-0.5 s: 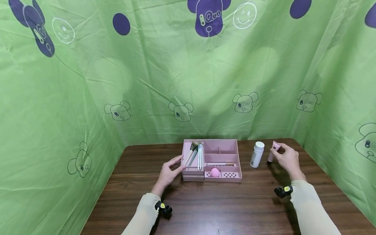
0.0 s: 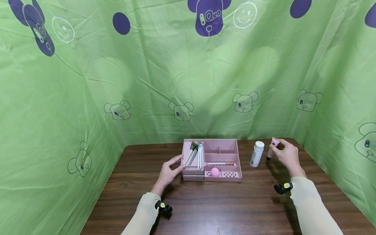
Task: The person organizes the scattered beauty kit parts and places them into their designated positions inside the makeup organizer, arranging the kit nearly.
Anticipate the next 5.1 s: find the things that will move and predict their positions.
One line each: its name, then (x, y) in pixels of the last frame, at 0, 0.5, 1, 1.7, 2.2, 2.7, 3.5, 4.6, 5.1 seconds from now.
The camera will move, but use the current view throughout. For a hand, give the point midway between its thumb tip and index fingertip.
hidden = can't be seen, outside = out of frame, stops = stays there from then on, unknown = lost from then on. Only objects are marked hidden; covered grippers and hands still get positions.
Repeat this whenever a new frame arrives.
small pink cosmetic tube: (273, 148) (270, 144) (265, 138) (250, 135) (239, 134) (229, 134) (219, 138) (217, 147) (217, 147)
right hand: (275, 143) (272, 138) (266, 134) (251, 130) (238, 130) (228, 130) (217, 134) (215, 143) (216, 143)

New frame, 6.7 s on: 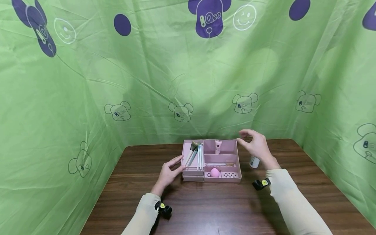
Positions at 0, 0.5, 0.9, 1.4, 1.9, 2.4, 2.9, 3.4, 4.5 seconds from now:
white plastic bottle: (256, 157) (256, 157) (256, 157) (256, 157) (256, 157) (256, 157) (256, 155) (257, 155) (255, 147)
right hand: (239, 136) (247, 138) (254, 139) (257, 142) (260, 143) (260, 147) (260, 149) (259, 149) (257, 140)

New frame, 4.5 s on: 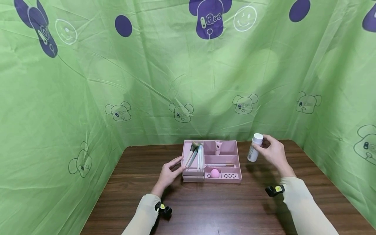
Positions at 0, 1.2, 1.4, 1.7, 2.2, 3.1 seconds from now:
white plastic bottle: (255, 148) (240, 140) (238, 140) (235, 140) (233, 142) (233, 144)
right hand: (257, 141) (242, 134) (240, 134) (236, 134) (234, 136) (234, 138)

